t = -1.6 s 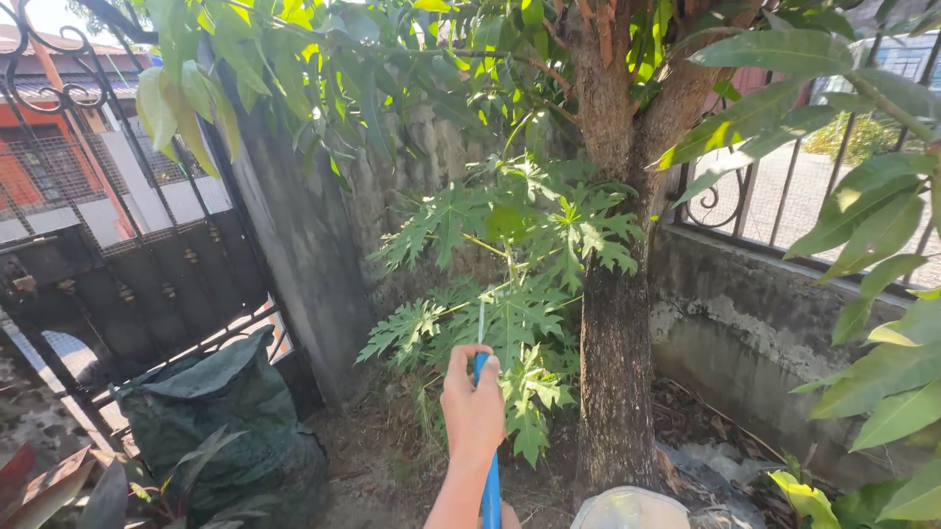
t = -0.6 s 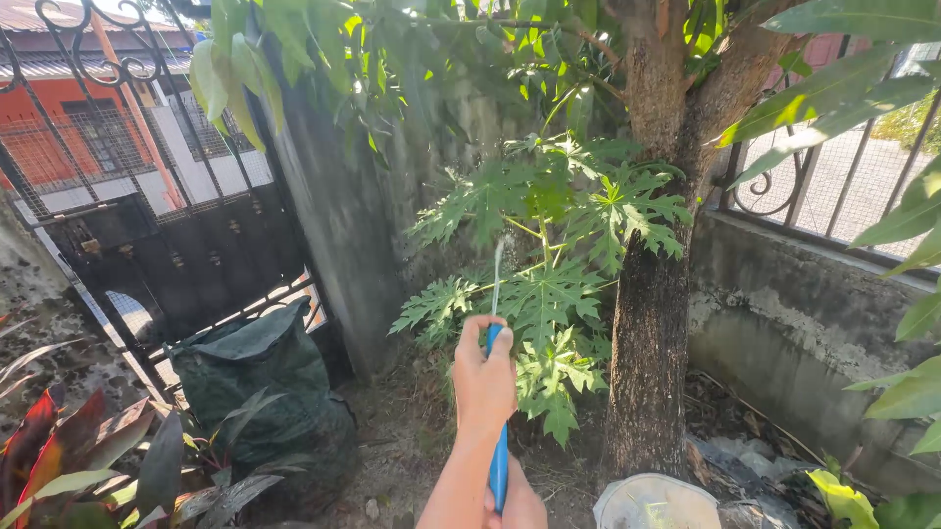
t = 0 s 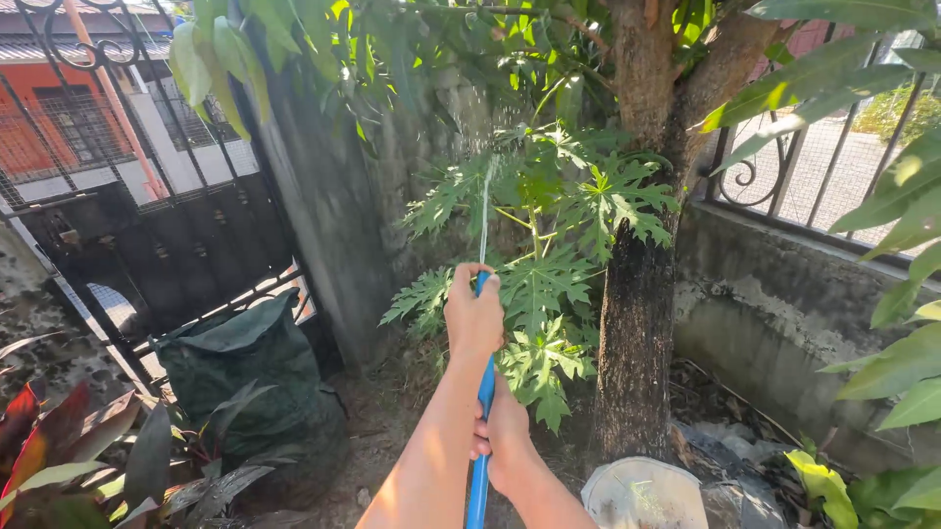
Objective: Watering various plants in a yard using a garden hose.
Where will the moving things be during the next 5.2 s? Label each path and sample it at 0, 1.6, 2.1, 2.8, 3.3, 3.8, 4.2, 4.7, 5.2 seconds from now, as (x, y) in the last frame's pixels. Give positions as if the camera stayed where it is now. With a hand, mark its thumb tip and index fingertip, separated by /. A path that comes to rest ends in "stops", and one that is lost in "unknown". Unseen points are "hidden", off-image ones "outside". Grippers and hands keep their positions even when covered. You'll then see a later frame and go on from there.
blue garden hose: (484, 400) (516, 470) (509, 500) (496, 445) (507, 385) (504, 398) (501, 369) (469, 370) (414, 501)
left hand: (493, 280)/(491, 277) (529, 377)/(527, 370) (523, 407)/(524, 401) (519, 300)/(515, 294) (540, 242)/(536, 237) (528, 267)/(525, 264) (513, 254)/(512, 251) (489, 246)/(489, 241) (438, 398)/(438, 393)

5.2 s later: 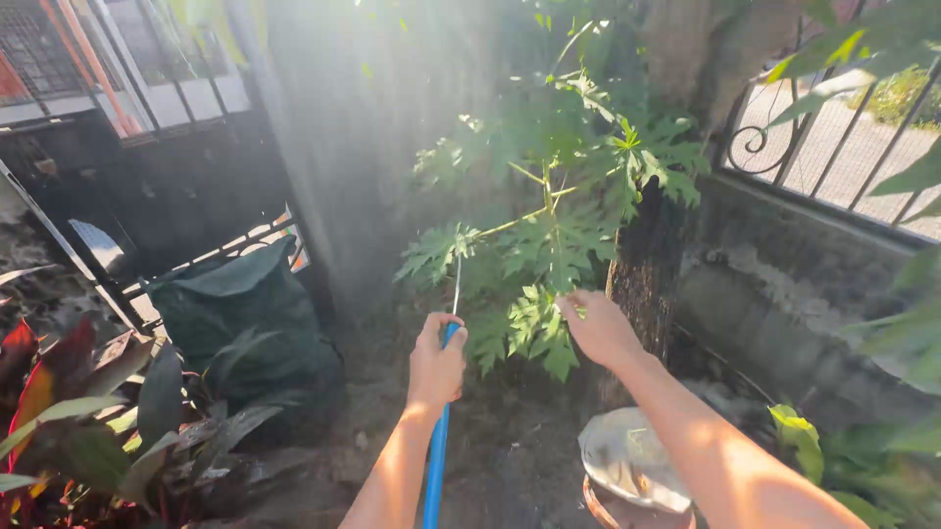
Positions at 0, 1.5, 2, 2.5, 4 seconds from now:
blue garden hose: (438, 429) hidden hidden outside outside
right hand: (559, 304)/(566, 302) outside outside outside outside

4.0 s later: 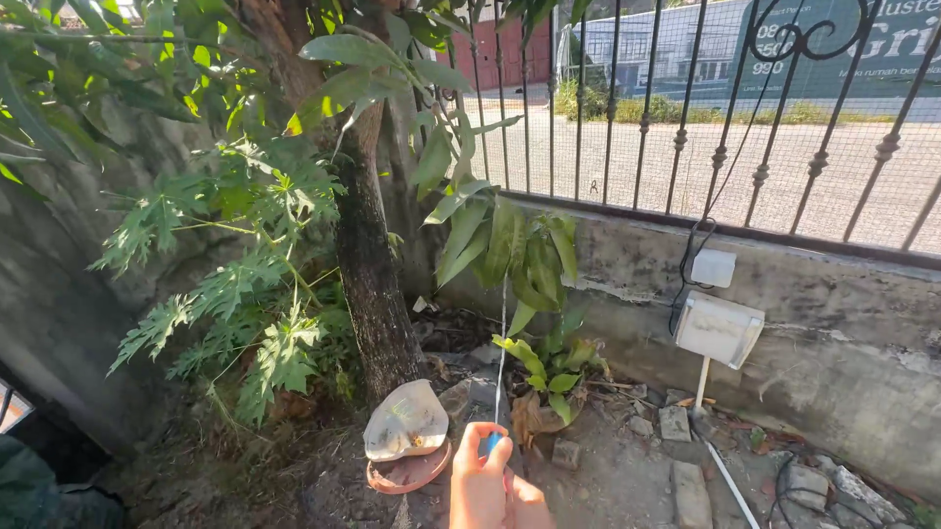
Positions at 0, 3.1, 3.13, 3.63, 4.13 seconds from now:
blue garden hose: (491, 444) (547, 468) (548, 470) (546, 462) (534, 393)
left hand: (508, 444)/(504, 436) (548, 456)/(545, 452) (549, 457)/(545, 454) (550, 455)/(549, 450) (541, 387)/(540, 386)
right hand: (505, 467)/(484, 467) (551, 481)/(549, 484) (551, 481)/(549, 484) (557, 468)/(558, 473) (551, 403)/(539, 413)

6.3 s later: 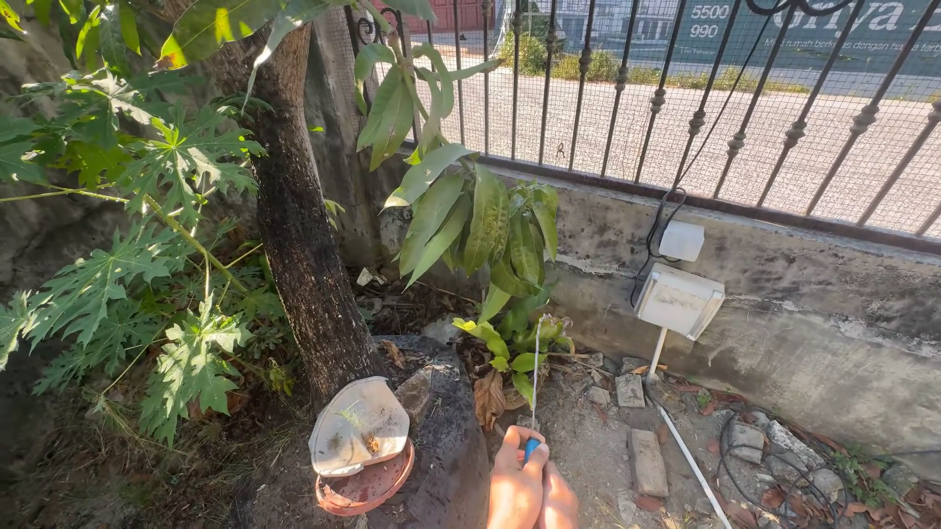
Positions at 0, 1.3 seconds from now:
blue garden hose: (531, 451) (497, 451)
left hand: (542, 451)/(538, 443) (506, 448)/(504, 447)
right hand: (535, 474)/(527, 465) (513, 461)/(494, 463)

